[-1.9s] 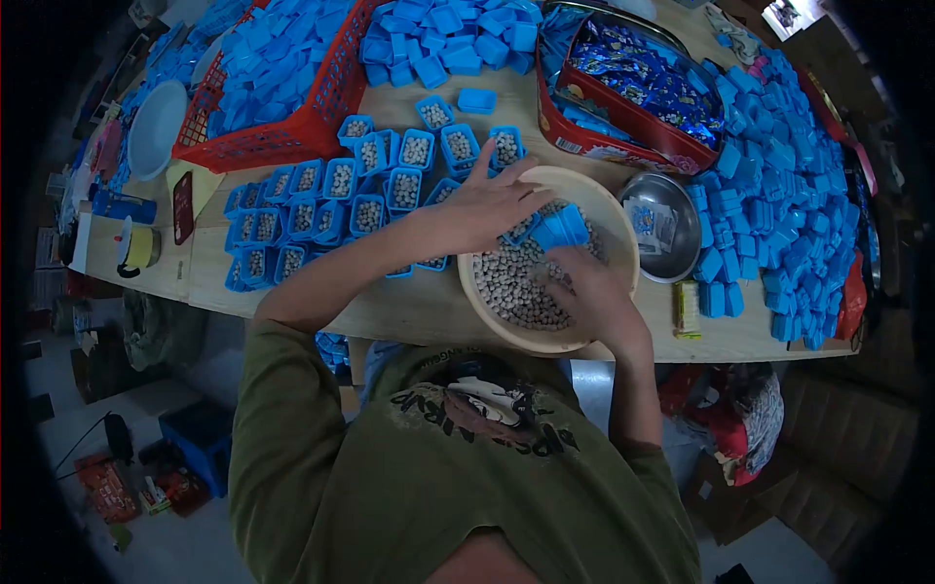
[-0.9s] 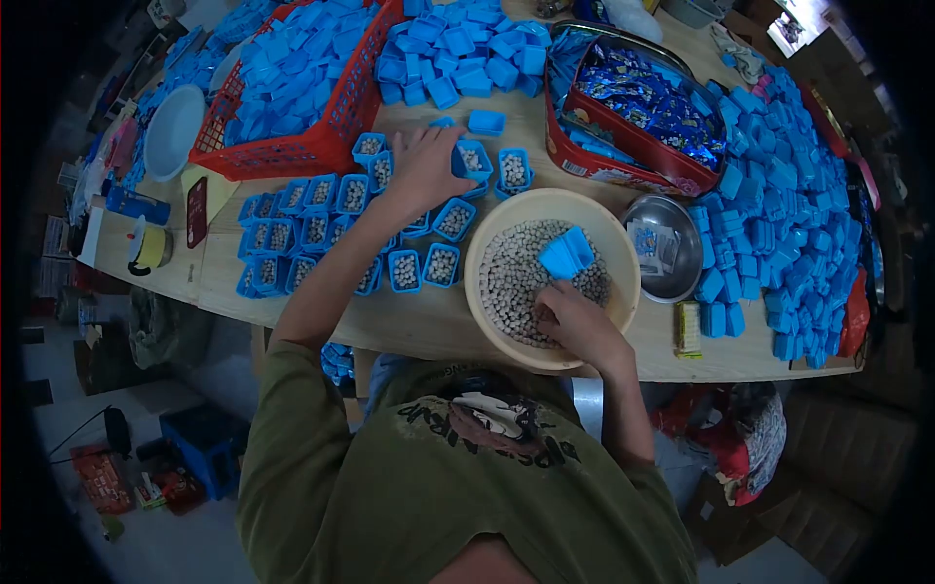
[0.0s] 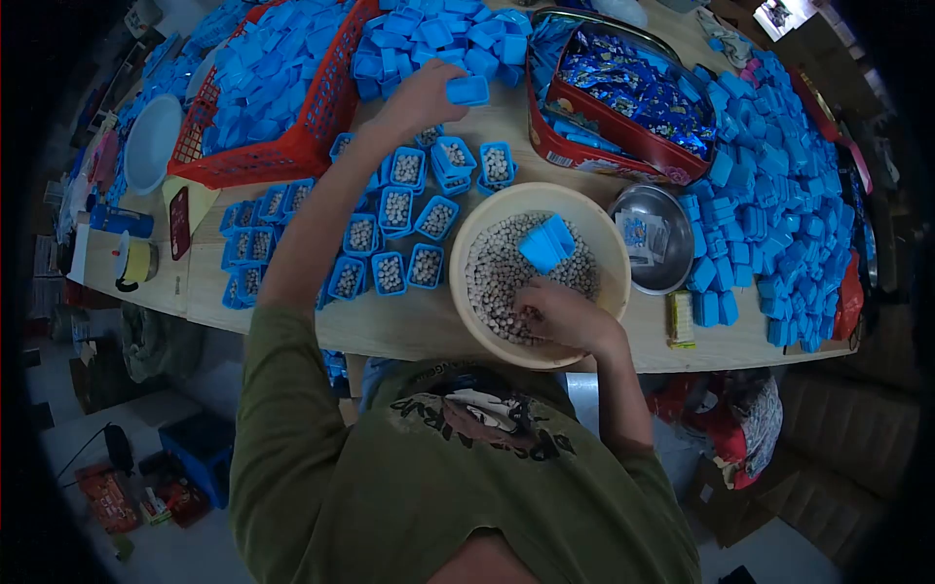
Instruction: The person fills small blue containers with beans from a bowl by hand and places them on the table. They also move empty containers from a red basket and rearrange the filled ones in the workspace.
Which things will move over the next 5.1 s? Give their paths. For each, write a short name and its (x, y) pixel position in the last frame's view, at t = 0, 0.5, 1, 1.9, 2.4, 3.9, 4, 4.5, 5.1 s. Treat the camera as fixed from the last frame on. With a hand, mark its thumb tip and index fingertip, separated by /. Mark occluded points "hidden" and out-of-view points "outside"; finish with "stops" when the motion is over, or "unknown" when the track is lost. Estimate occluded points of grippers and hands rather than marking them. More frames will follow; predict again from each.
small blue container: (467, 91) (507, 272) (507, 268) (383, 235) (434, 213) (469, 235) (481, 245) stops
left hand: (462, 118)/(463, 81) (499, 293)/(516, 254) (497, 289)/(513, 248) (398, 264)/(377, 221) (447, 238)/(418, 198) (462, 258)/(467, 195) (472, 267)/(479, 204) (480, 269)/(478, 202) (469, 269)/(485, 213)
right hand: (534, 328)/(522, 315) (524, 281)/(513, 261) (528, 288)/(518, 254) (544, 306)/(538, 283) (553, 320)/(550, 291) (540, 311)/(541, 292) stops

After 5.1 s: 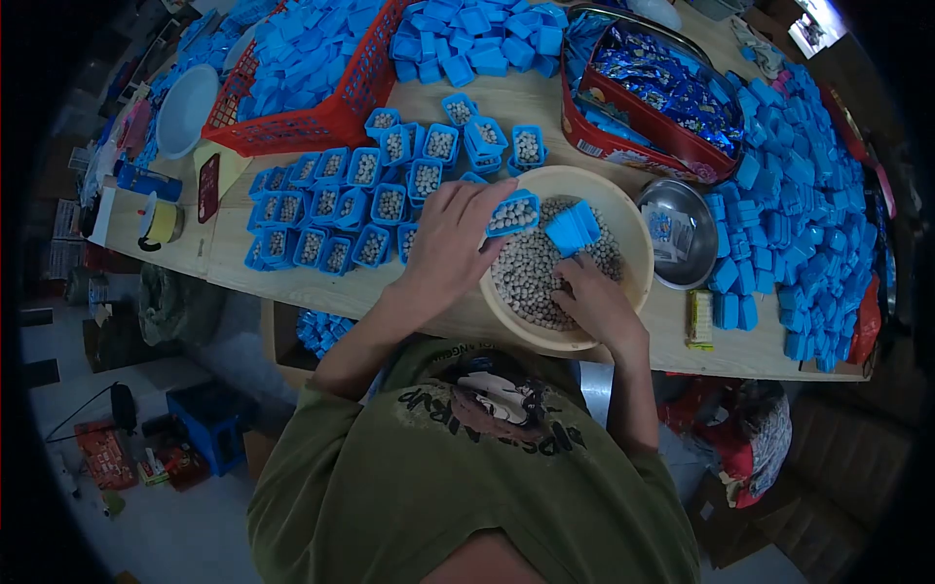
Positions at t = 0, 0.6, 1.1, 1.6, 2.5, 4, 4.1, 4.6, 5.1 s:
small blue container: (511, 215) (493, 202) (458, 179) (460, 182) stops
small blue container: (567, 232) (567, 232) (567, 232) (567, 232) (575, 231) (446, 215) (423, 229) (395, 239) (370, 248)
small blue container: (579, 226) (579, 226) (579, 226) (579, 226) (579, 226) (579, 226) (579, 226) (579, 226) (583, 250)
small blue container: (587, 222) (587, 222) (587, 222) (587, 222) (587, 222) (587, 222) (587, 222) (587, 222) (577, 257)
left hand: (494, 241)/(513, 183) (495, 233)/(471, 165) (468, 201)/(434, 150) (511, 219)/(497, 157) (572, 264)/(590, 187) (460, 255)/(426, 169) (432, 265)/(406, 186) (413, 271)/(403, 208) (568, 272)/(596, 222)
right hand: (559, 296)/(562, 276) (559, 295)/(561, 275) (558, 299)/(560, 279) (572, 306)/(583, 267) (583, 239)/(587, 217) (561, 300)/(558, 276) (560, 307)/(557, 280) (547, 305)/(525, 278) (597, 289)/(593, 271)

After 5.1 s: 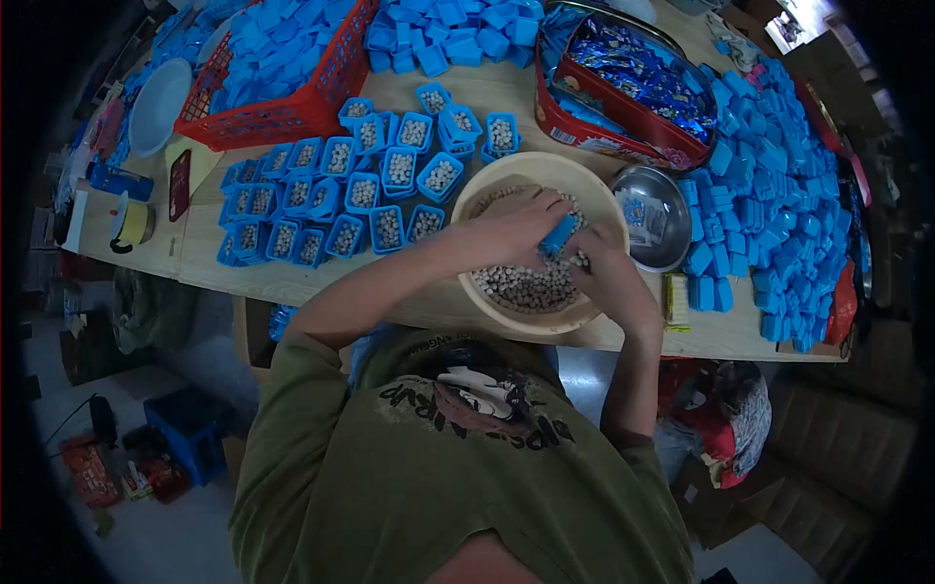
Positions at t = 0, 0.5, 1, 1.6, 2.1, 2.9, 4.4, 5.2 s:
small blue container: (558, 235) (555, 215) (540, 220) (543, 225) (568, 229) (509, 209) (439, 167) (439, 167)
small blue container: (552, 242) (539, 213) (522, 224) (520, 232) (496, 213) (360, 187) (485, 224) (492, 224)
left hand: (544, 257)/(571, 206) (548, 253)/(560, 195) (533, 262)/(537, 182) (530, 269)/(542, 195) (503, 245)/(505, 165) (383, 220)/(341, 143) (484, 255)/(492, 179) (493, 259)/(499, 173)
right hand: (574, 272)/(570, 255) (556, 245)/(562, 190) (547, 253)/(560, 194) (534, 258)/(548, 192) (563, 251)/(579, 194) (499, 243)/(509, 180) (524, 254)/(519, 235) (541, 223)/(532, 207)

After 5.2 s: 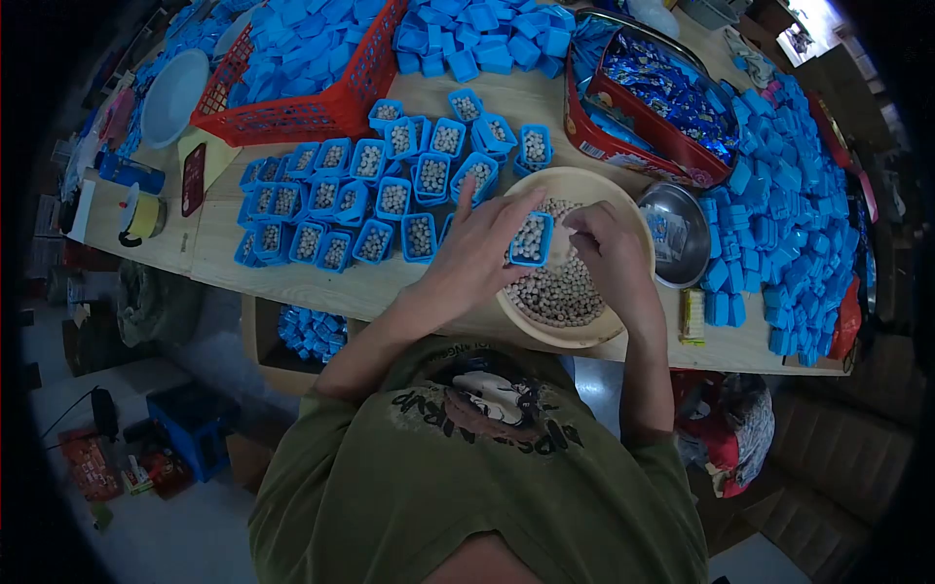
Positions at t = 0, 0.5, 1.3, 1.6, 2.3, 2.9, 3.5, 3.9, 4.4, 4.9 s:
small blue container: (530, 238) (541, 225) (429, 174) stops
small blue container: hidden hidden hidden hidden hidden (560, 200) (557, 233) (559, 229) (546, 225) (387, 186)
small blue container: hidden hidden hidden hidden hidden (572, 231) (572, 266) stops
left hand: (529, 272)/(542, 189) (535, 255)/(561, 179) (428, 200)/(423, 123) (426, 163)/(409, 103) (441, 55)/(425, 50) (543, 246)/(540, 225) (550, 257)/(552, 222) (551, 253)/(578, 185) (542, 257)/(564, 173) (391, 214)/(389, 137)
right hand: (578, 239)/(570, 224) (590, 256)/(588, 233) (577, 270)/(579, 238) (577, 286)/(588, 236) (551, 304)/(532, 279) (599, 270)/(600, 253) (581, 227)/(578, 204) (578, 227)/(580, 205) (599, 240)/(602, 230) (580, 254)/(581, 245)

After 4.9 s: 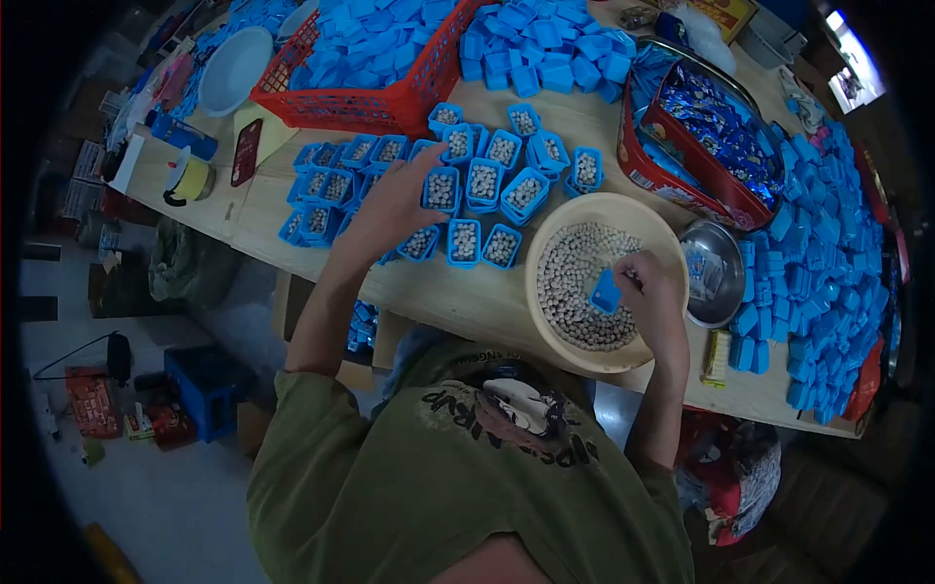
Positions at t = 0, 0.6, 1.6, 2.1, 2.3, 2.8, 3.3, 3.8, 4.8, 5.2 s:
small blue container: (606, 291) (605, 292) (572, 256) (580, 269) (579, 265) (576, 262) (579, 269) (579, 273) (415, 238) (419, 237)
left hand: (440, 215)/(448, 141) (450, 209)/(446, 149) (565, 289)/(580, 215) (574, 301)/(591, 224) (574, 300)/(590, 225) (569, 294)/(583, 217) (569, 302)/(590, 230) (571, 299)/(591, 230) (412, 266)/(414, 205) (474, 106)/(472, 65)
right hand: (617, 281)/(619, 272) (606, 320)/(613, 265) (596, 310)/(593, 298) (608, 279)/(605, 249) (616, 286)/(616, 262) (609, 320)/(611, 298) (612, 296)/(614, 283) (598, 277)/(596, 252) (613, 308)/(614, 279) (586, 309)/(591, 254)

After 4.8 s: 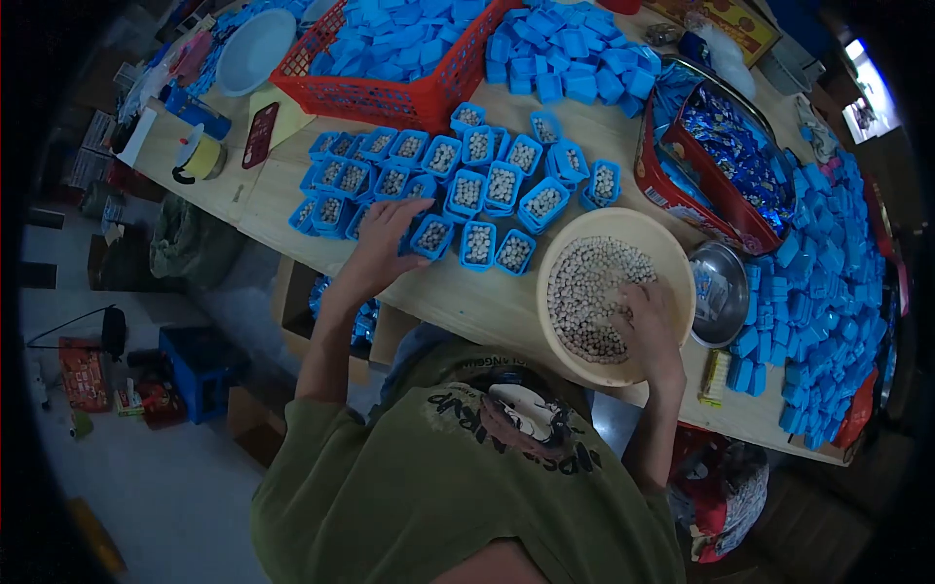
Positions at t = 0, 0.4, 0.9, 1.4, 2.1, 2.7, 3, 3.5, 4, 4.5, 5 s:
small blue container: hidden hidden hidden (583, 108) (620, 282) (620, 282) (598, 273) (604, 282) (600, 278) (416, 187) (387, 182)
left hand: (424, 264)/(433, 203) (499, 109)/(500, 68) (529, 89)/(522, 63) (574, 127)/(581, 93) (610, 304)/(632, 254) (607, 306)/(628, 264) (584, 294)/(607, 252) (590, 305)/(607, 259) (590, 308)/(607, 258) (432, 210)/(403, 180) (405, 189)/(363, 164)
right hand: (620, 321)/(623, 293) (594, 320)/(603, 267) (576, 337)/(560, 297) (613, 328)/(605, 316) (638, 285)/(637, 263) (647, 278)/(650, 265) (649, 286)/(651, 274) (634, 273)/(638, 261) (609, 296)/(603, 275) (629, 285)/(631, 263) (589, 312)/(590, 242)

